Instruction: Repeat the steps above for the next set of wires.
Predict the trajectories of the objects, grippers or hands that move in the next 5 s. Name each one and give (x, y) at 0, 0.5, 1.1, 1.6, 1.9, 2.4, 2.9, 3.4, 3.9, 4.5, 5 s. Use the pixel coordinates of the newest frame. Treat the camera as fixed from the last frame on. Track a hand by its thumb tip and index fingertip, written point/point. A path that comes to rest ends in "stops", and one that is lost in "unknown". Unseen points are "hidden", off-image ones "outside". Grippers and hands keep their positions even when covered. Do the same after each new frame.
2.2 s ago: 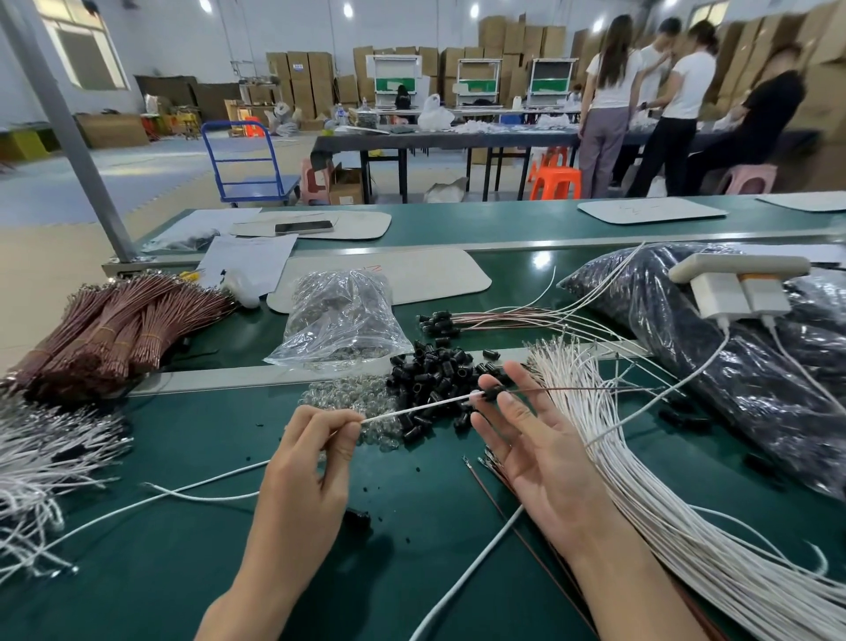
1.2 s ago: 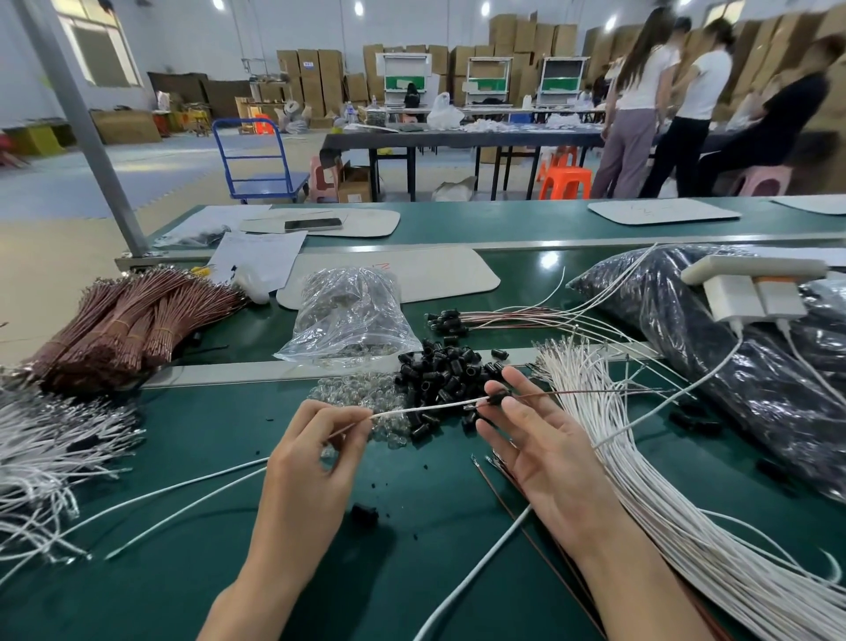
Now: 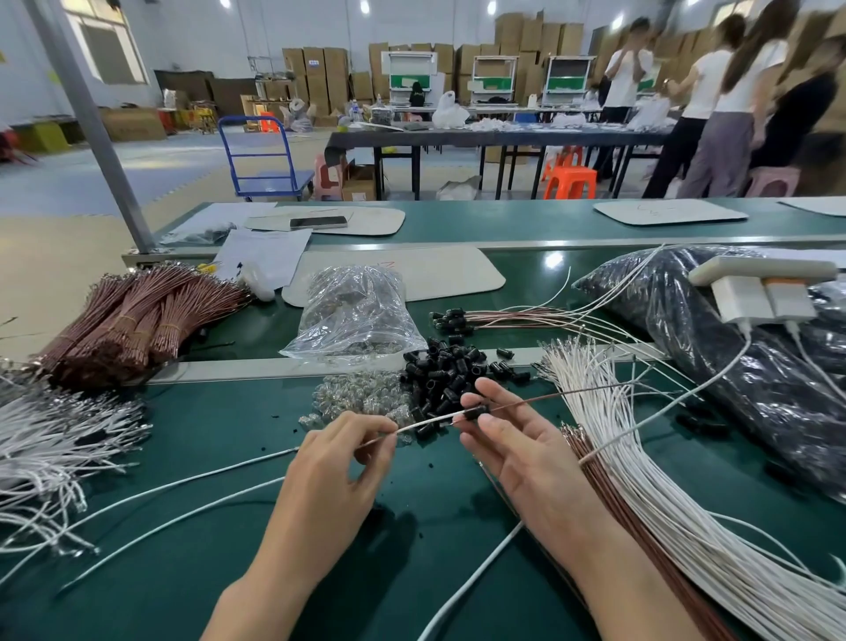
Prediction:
black plastic socket: (476, 412) (449, 425) (478, 409) (481, 410) (464, 421) (443, 439) (459, 429) (453, 435) (454, 432) (451, 435) (445, 438)
white wire: (297, 473) (285, 493) (366, 455) (378, 448) (414, 440) (505, 414) (554, 412) (595, 418) (614, 428) stops
brown wire: (545, 397) (524, 405) (551, 401) (552, 399) (537, 400) (514, 407) (530, 405) (521, 404) (520, 405) (517, 407) (512, 404)
left hand: (393, 444)/(398, 439) (407, 447)/(406, 438) (395, 449)/(397, 440) (386, 444)/(392, 446) (404, 455)/(407, 450) (403, 451)/(407, 446) (407, 452)/(412, 448) (405, 449)/(414, 444) (391, 431)/(414, 428) (407, 444)/(416, 451) (412, 451)/(412, 482)
right hand: (483, 422)/(472, 384) (455, 431)/(445, 397) (484, 420)/(473, 386) (487, 418)/(471, 386) (465, 429)/(454, 398) (446, 446)/(430, 415) (462, 434)/(448, 406) (455, 439)/(440, 408) (455, 439)/(440, 407) (454, 442)/(437, 409) (448, 448)/(432, 410)

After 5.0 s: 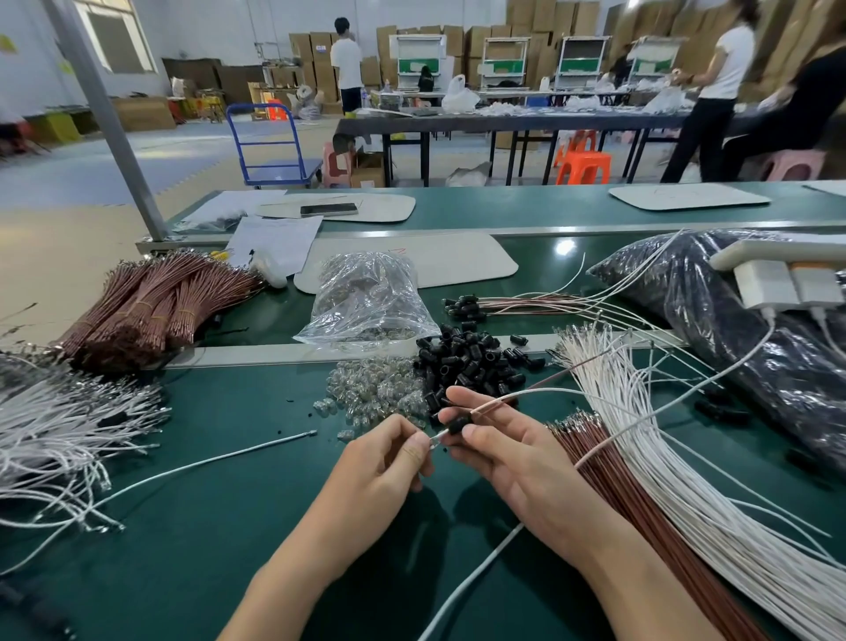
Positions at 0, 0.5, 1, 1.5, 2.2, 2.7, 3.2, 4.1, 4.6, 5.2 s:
black plastic socket: (459, 423) (460, 430) (470, 424) (471, 421) (473, 425) (494, 412) stops
white wire: (632, 418) (619, 403) (620, 397) (619, 395) (621, 405) (642, 408) stops
brown wire: (526, 389) (522, 392) (526, 392) (528, 393) (527, 399) (549, 397) stops
small clear bulb: hidden hidden hidden hidden hidden hidden hidden hidden (398, 408) (447, 420)
black plastic socket: hidden hidden hidden hidden hidden (387, 495) (398, 488) (431, 482) stops
left hand: (425, 435)/(425, 465) (429, 437)/(426, 468) (424, 433)/(435, 458) (436, 440)/(438, 451) (435, 438)/(437, 455) (376, 439)/(373, 441) (420, 491)/(406, 476) (411, 425)/(412, 406) (398, 417)/(408, 429) (444, 431)/(441, 421)
right hand: (461, 432)/(445, 394) (438, 443)/(442, 398) (442, 437)/(447, 399) (446, 437)/(447, 398) (441, 437)/(443, 393) (461, 428)/(464, 379) (468, 417)/(471, 376) (466, 415)/(470, 376) (467, 413)/(470, 374) (464, 419)/(463, 377)

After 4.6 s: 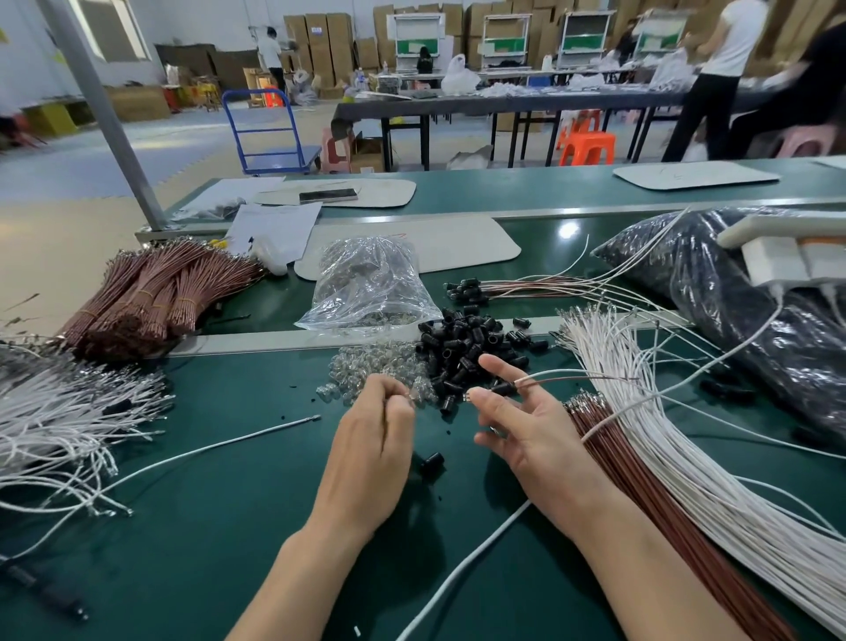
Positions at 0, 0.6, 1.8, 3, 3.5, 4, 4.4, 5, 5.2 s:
black plastic socket: (502, 390) (497, 391) (499, 391) (497, 393) (499, 400) stops
small clear bulb: (400, 391) (450, 403) (451, 405) (454, 405) (453, 410) (453, 410) (456, 409) (450, 417) (450, 413)
left hand: (402, 401)/(411, 412) (447, 414)/(445, 404) (450, 415)/(448, 406) (449, 417)/(451, 402) (444, 424)/(451, 404) (438, 426)/(448, 410) (454, 422)/(463, 407) (452, 428)/(457, 416) (458, 427)/(456, 406)
right hand: (471, 395)/(473, 357) (467, 401)/(466, 360) (467, 402)/(467, 360) (468, 403)/(467, 362) (468, 409)/(470, 396) (465, 409)/(471, 399) (464, 409)/(469, 394) (452, 411)/(465, 399) (462, 412)/(472, 398)

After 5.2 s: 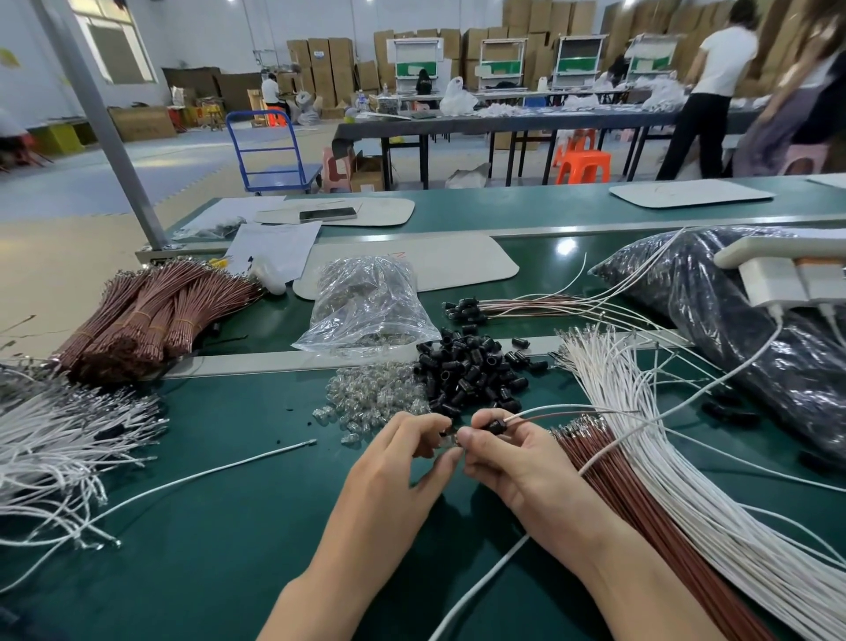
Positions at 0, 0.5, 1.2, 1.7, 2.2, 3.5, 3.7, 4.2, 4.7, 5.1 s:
black plastic socket: (494, 427) (486, 426) (456, 427) (447, 426) (417, 428) (357, 410) (381, 429) (364, 421) (368, 353) (473, 295)
white wire: (645, 422) (640, 423) (624, 412) (622, 421) (596, 429) (559, 417) (567, 418) (563, 401) (552, 313) (610, 265)
brown wire: (551, 414) (544, 415) (518, 404) (512, 414) (503, 422) (465, 404) (480, 403) (473, 399) (480, 332) (542, 291)
small clear bulb: (448, 440) (447, 439) (439, 433) (431, 429) (403, 428) (340, 411) hidden hidden hidden hidden
left hand: (456, 454)/(454, 432) (450, 452)/(454, 440) (443, 444)/(448, 433) (442, 442)/(442, 426) (437, 426)/(418, 444) (306, 393)/(334, 404) (372, 397)/(380, 389) (380, 402)/(391, 406) (383, 362)/(392, 336) (477, 287)/(478, 285)
right hand: (460, 439)/(470, 424) (460, 432)/(451, 414) (467, 420)/(439, 413) (467, 419)/(449, 405) (454, 425)/(441, 407) (487, 402)/(469, 390) (487, 401)/(471, 390) (514, 389)/(497, 379) (600, 300)/(589, 290) (610, 261)/(611, 260)

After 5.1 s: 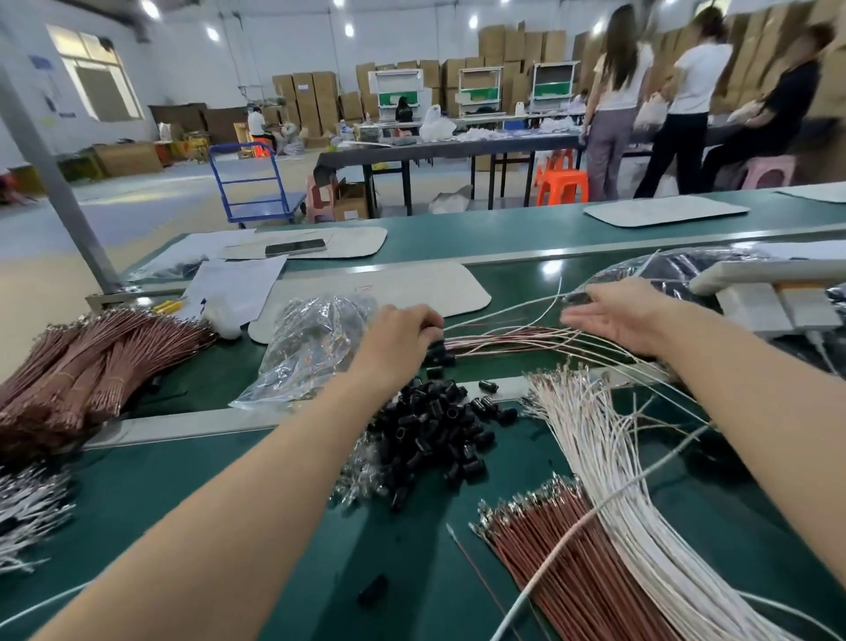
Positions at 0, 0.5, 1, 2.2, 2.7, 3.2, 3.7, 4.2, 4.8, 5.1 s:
white wire: (582, 295) (611, 312) (594, 322) stops
brown wire: hidden hidden hidden (277, 422) (295, 444) (306, 456) (308, 457) (320, 455) (371, 484) (371, 489)
black plastic socket: hidden hidden hidden hidden hidden hidden hidden (446, 438) (472, 429) (475, 422)
left hand: (436, 327)/(439, 325) (430, 336)/(436, 325) (521, 571)/(553, 538) (243, 485)/(260, 478) (257, 491)/(267, 494) (264, 492)/(276, 500) (263, 495)/(276, 503) (279, 497)/(288, 502) (320, 535)/(323, 530) (324, 540)/(325, 537)
right hand: (579, 293)/(582, 290) (578, 320)/(570, 306) (529, 432)/(516, 384) (427, 471)/(437, 434) (417, 466)/(425, 456) (420, 451)/(422, 419) (409, 461)/(418, 453) (445, 434)/(434, 421) (475, 425)/(462, 410) (482, 420)/(474, 411)

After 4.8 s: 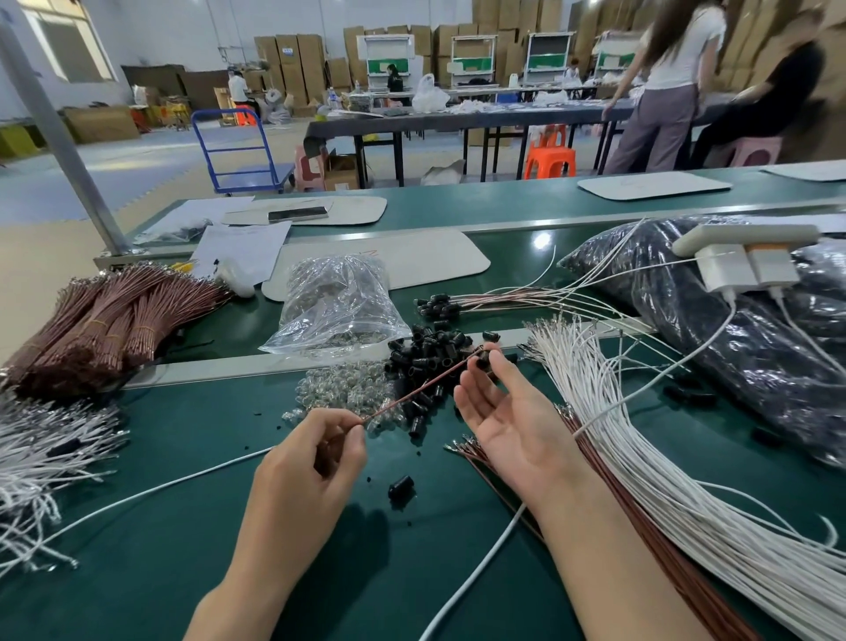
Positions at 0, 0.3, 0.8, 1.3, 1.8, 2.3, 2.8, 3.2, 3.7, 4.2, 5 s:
brown wire: (400, 400) (400, 405) (394, 400) (381, 398) (408, 389) (442, 373) (474, 358) (652, 346) (792, 373) (758, 358) (527, 362)
black plastic socket: (484, 359) (486, 353) (475, 355) (459, 358) (395, 400) (403, 397) (434, 383) (593, 348) (657, 363) (649, 358) (475, 378)
white wire: hidden hidden hidden hidden hidden hidden hidden hidden hidden (618, 438) (392, 400)
left hand: (360, 438)/(361, 437) (363, 443)/(363, 443) (355, 435)/(355, 435) (348, 428)/(349, 431) (353, 428)/(359, 427) (360, 434)/(366, 428) (355, 429)/(358, 418) (414, 418)/(422, 415) (565, 371)/(545, 394) (558, 335)/(559, 350) (251, 405)/(271, 403)
right hand: (487, 355)/(474, 344) (493, 349)/(485, 345) (479, 358)/(467, 340) (463, 367)/(456, 340) (394, 407)/(385, 382) (400, 404)/(392, 381) (428, 388)/(420, 366) (579, 354)/(583, 333) (646, 364)/(654, 344) (639, 357)/(646, 335) (473, 379)/(465, 357)

